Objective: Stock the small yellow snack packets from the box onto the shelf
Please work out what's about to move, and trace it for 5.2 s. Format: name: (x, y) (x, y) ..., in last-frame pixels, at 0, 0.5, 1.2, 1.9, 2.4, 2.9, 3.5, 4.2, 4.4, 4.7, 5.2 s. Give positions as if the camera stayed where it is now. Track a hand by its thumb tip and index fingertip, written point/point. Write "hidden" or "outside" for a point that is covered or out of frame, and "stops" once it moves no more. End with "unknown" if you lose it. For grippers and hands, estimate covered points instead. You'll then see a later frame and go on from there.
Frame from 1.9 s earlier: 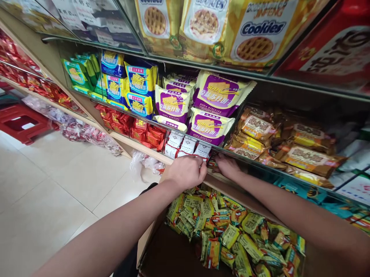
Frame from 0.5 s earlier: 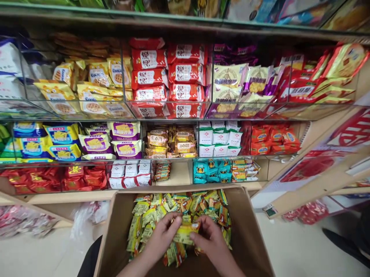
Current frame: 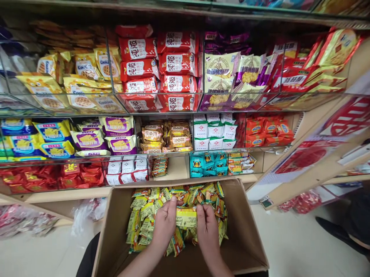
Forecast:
small yellow snack packet: (186, 218) (203, 213) (188, 216) (179, 178) hidden hidden hidden hidden hidden hidden hidden
open cardboard box of snack packets: (180, 229) (180, 229) (180, 229) (177, 232) (165, 219) (159, 215) (163, 219) (174, 219) (176, 232) stops
left hand: (177, 198)/(184, 205) (171, 195)/(176, 210) (184, 208)/(184, 199) (138, 175)/(136, 180) (135, 177)/(134, 184) (136, 177)/(135, 184) (135, 176)/(133, 183) (131, 175)/(133, 176) (145, 201)/(150, 190) (179, 222)/(181, 221) (172, 214)/(174, 225)
right hand: (200, 207)/(198, 214) (219, 209)/(216, 212) (198, 223)/(200, 212) (183, 181)/(181, 175) (163, 182)/(162, 176) (161, 181)/(162, 177) (162, 184)/(165, 185) (186, 242)/(175, 224) (184, 225)/(184, 208) (190, 216)/(192, 209) (198, 217)/(195, 220)

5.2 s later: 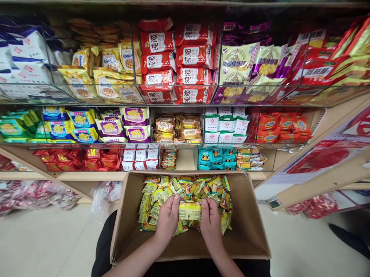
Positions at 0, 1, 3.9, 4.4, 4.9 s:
small yellow snack packet: (190, 212) (187, 211) (187, 221) (189, 216) (190, 189)
right hand: (204, 202)/(201, 204) (202, 200)/(198, 206) (190, 212)/(192, 218) (191, 210)/(193, 217) (194, 198)/(190, 185)

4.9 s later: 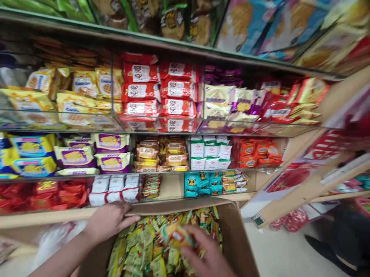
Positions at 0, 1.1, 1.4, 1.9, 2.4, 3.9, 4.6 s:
open cardboard box of snack packets: hidden (153, 225) (158, 217) (148, 227) outside outside outside
right hand: (182, 252)/(178, 230) (149, 198)/(150, 197) (148, 196)/(146, 197) (144, 198)/(142, 195) outside/(188, 268) (188, 262)/(179, 265) (191, 260)/(185, 261)

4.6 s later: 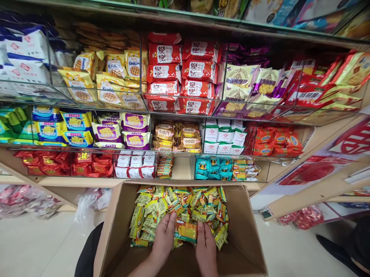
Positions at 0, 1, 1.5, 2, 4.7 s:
small yellow snack packet: (186, 232) (185, 237) (183, 233) (195, 211) hidden
open cardboard box of snack packets: (180, 229) (180, 229) (180, 229) (180, 215) (159, 213)
left hand: (177, 214)/(178, 222) (179, 217)/(175, 228) (179, 218)/(176, 226) (146, 179)/(148, 176) (142, 175)/(142, 181)
right hand: (199, 223)/(194, 224) (186, 239)/(186, 234) unknown

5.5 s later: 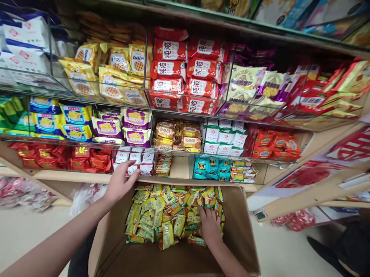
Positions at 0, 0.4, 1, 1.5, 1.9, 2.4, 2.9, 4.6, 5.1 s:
small yellow snack packet: hidden hidden (203, 213) (176, 235) (179, 237) (179, 238) (179, 239) hidden hidden
open cardboard box of snack packets: (175, 231) (175, 230) (176, 230) (176, 231) (176, 231) (176, 231) (176, 231) (156, 199) (155, 198)
right hand: (205, 222)/(199, 206) (211, 219)/(204, 212) (206, 216)/(203, 214) (184, 233)/(184, 228) (194, 226)/(190, 232) (195, 226)/(189, 231) (194, 226)/(188, 229) unknown

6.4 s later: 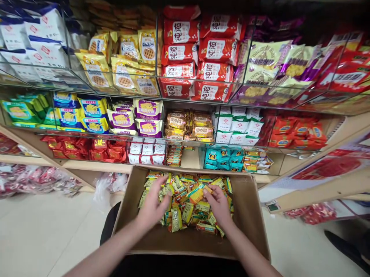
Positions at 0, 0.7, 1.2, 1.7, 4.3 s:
small yellow snack packet: (197, 194) (195, 212) (188, 231) (190, 206) hidden
open cardboard box of snack packets: (190, 212) (190, 212) (190, 212) (190, 212) (179, 206)
left hand: (170, 190)/(168, 176) (187, 203)/(189, 198) (197, 215)/(200, 207) (185, 190)/(187, 196) (149, 159)/(148, 167)
right hand: (205, 192)/(204, 189) (208, 200)/(204, 204) (198, 207)/(199, 216) (196, 210)/(195, 203) unknown

